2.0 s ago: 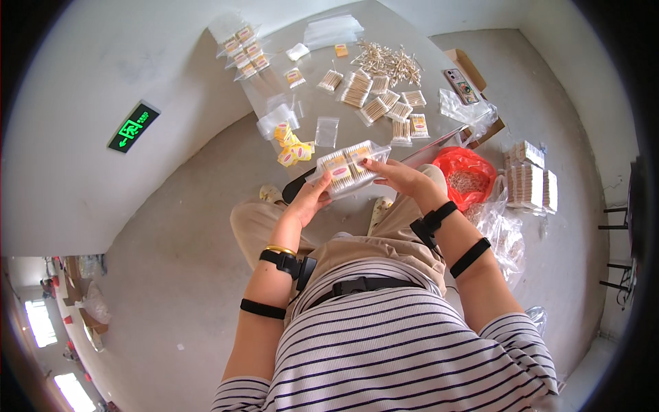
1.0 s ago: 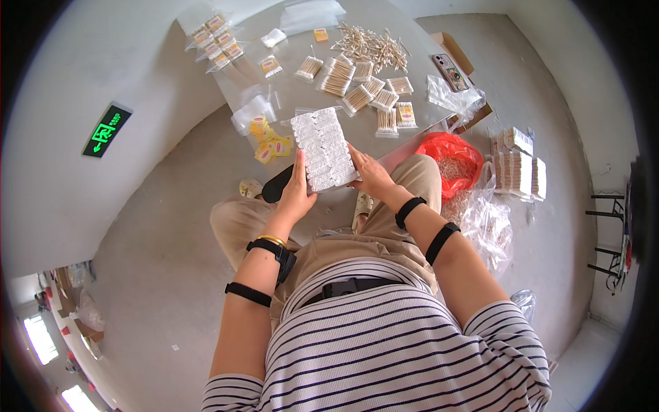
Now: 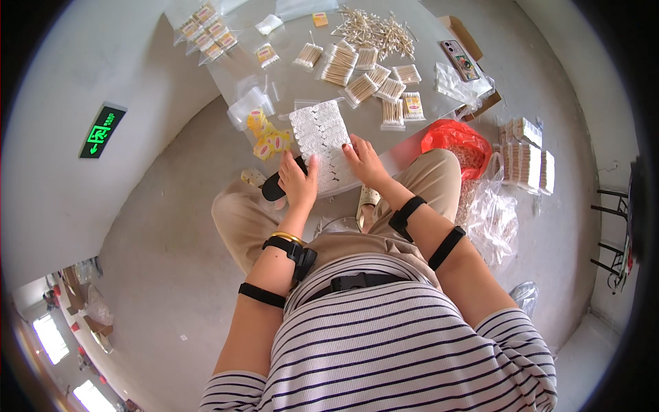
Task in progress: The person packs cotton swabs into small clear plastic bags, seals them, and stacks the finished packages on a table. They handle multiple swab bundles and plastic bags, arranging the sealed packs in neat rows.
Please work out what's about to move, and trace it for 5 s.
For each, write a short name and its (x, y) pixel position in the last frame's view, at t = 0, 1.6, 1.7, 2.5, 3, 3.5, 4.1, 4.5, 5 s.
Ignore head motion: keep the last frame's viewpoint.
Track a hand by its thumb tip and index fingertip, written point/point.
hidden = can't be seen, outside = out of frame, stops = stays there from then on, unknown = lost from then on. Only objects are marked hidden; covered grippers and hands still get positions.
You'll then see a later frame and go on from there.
left hand: (312, 156)/(289, 146) (317, 135)/(302, 108) (317, 135)/(302, 109) (314, 127)/(303, 107) (312, 118)/(307, 107) (323, 117)/(308, 99) (355, 151)/(332, 119) (327, 156)/(302, 127) (319, 189)/(287, 159)
right hand: (345, 147)/(350, 135) (322, 133)/(323, 106) (322, 133)/(323, 106) (321, 147)/(323, 117) (329, 148)/(337, 114) (347, 190)/(352, 141) (346, 189)/(356, 149) (354, 185)/(364, 155) (360, 173)/(365, 154)

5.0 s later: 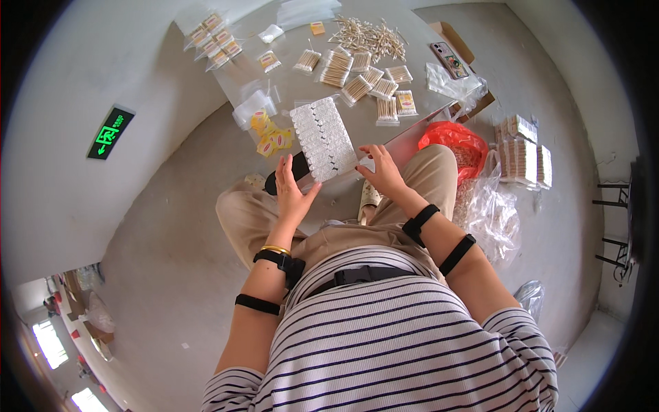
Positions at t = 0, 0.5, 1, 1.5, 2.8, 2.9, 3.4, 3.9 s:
large wrapped bundle of swab packs: (323, 139) (323, 138) (324, 134) (325, 125) (215, 122) (211, 131) (184, 160) (183, 170)
left hand: (319, 183)/(289, 155) (315, 166)/(308, 168) (316, 156)/(315, 163) (327, 147)/(329, 146) (244, 194)/(189, 125) (241, 209)/(183, 132) (235, 257)/(157, 161) (260, 268)/(144, 185)
right hand: (358, 168)/(362, 149) (350, 164)/(356, 152) (352, 149)/(353, 150) (359, 148)/(349, 145) (354, 180)/(325, 81) (370, 187)/(326, 81) (370, 214)/(316, 110) (354, 232)/(309, 114)

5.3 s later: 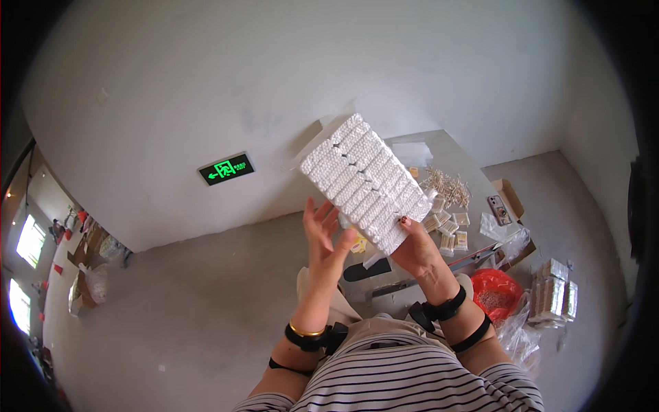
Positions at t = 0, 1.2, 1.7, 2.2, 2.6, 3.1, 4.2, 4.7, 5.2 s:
large wrapped bundle of swab packs: (364, 183) (365, 219) (361, 223) (348, 225) (351, 219) (351, 127) (333, 120) stops
left hand: (352, 229)/(311, 198) (376, 268)/(348, 218) (315, 238)/(317, 198) (312, 232)/(309, 214) (294, 219)/(306, 206) (331, 268)/(330, 263) (324, 264)/(324, 263) (323, 266)/(323, 267) (334, 264)/(331, 257)
right hand: (402, 220)/(381, 201) (411, 222)/(375, 227) (410, 220)/(391, 221) (402, 222)/(390, 226) (391, 224)/(378, 225) (368, 129)/(368, 132) (343, 169)/(340, 171) (418, 257)/(416, 265) (416, 289)/(416, 280)

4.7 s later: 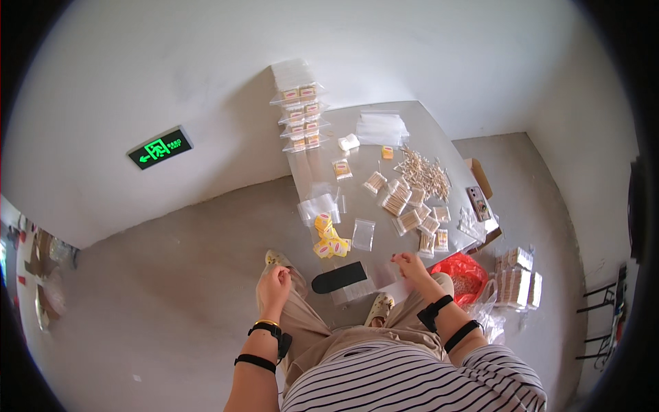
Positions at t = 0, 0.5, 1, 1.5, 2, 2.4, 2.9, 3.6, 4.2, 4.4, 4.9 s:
small empty clear zip bag: (362, 235) (362, 235) (362, 235) (362, 235) (362, 235) (362, 235) (362, 235) (362, 235) (362, 235) (362, 235) (364, 222)
left hand: (286, 273)/(286, 273) (300, 274)/(295, 264) (338, 310)/(331, 296) (340, 307)/(332, 294) (350, 312)/(343, 299) (366, 284)/(361, 265) (371, 263)/(360, 240) (324, 238)/(316, 220) (328, 239)/(320, 229) (322, 235)/(316, 224) (321, 267)/(316, 255)
right hand: (394, 257)/(391, 263) (394, 294)/(392, 283) (376, 305)/(372, 292) (389, 301)/(384, 298) (382, 304)/(377, 304) (387, 299)/(381, 300) (387, 296)/(381, 298) (386, 297)/(380, 299) (385, 299)/(379, 300) (385, 293)/(379, 295) (363, 245)/(358, 236)

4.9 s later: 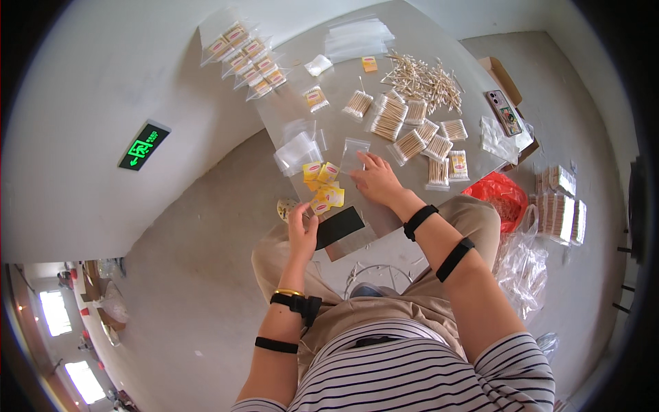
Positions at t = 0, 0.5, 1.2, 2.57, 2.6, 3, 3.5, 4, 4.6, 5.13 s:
small swab pack with yellow label: (315, 98) (315, 98) (315, 99) (376, 255) (376, 260) (325, 332) (323, 347) (345, 367) (363, 329) (371, 327)
small empty clear zip bag: (354, 156) (326, 136) (319, 130) stops
left hand: (315, 217)/(307, 205) (324, 234)/(318, 221) (270, 241)/(270, 236) (351, 256)/(356, 259) (351, 262)/(357, 263) (287, 308)/(326, 290) (308, 310)/(334, 317) (301, 311)/(309, 313) (308, 325)/(331, 306) (356, 311)/(348, 295)
right hand: (360, 183)/(354, 172) (313, 169)/(309, 146) (320, 116)/(324, 100) (386, 243)/(386, 234) (387, 246)/(387, 237) (379, 334)/(399, 302) (352, 378)/(356, 366) (350, 392)/(362, 366) (403, 275)/(371, 278) (406, 292)/(384, 283)

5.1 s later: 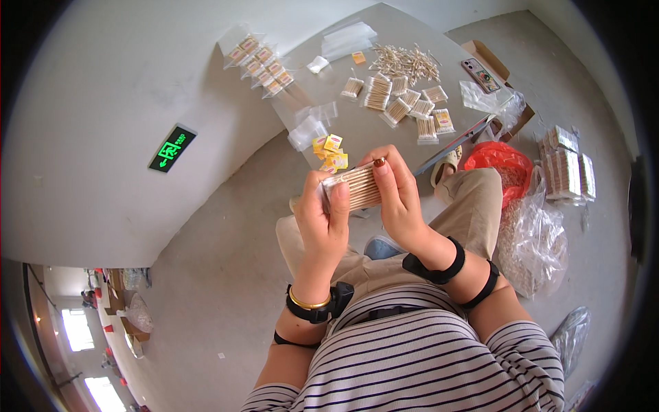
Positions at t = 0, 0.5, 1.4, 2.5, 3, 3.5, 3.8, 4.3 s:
small swab pack with yellow label: (353, 190) (350, 185) (346, 177) (338, 150) (323, 137) (317, 96) (320, 89) (320, 89)
left hand: (341, 184)/(338, 185) (319, 172)/(333, 178) (313, 161)/(319, 183) (327, 148)/(321, 137) (316, 130)/(310, 129) (310, 88)/(293, 84) (348, 105)/(335, 98) (339, 121)/(327, 115)
right hand: (379, 162)/(364, 165) (377, 155)/(359, 166) (366, 160)/(357, 160) (358, 152)/(353, 133) (364, 148)/(355, 132) (372, 144)/(370, 140) (371, 146)/(370, 144) (362, 136)/(359, 138)

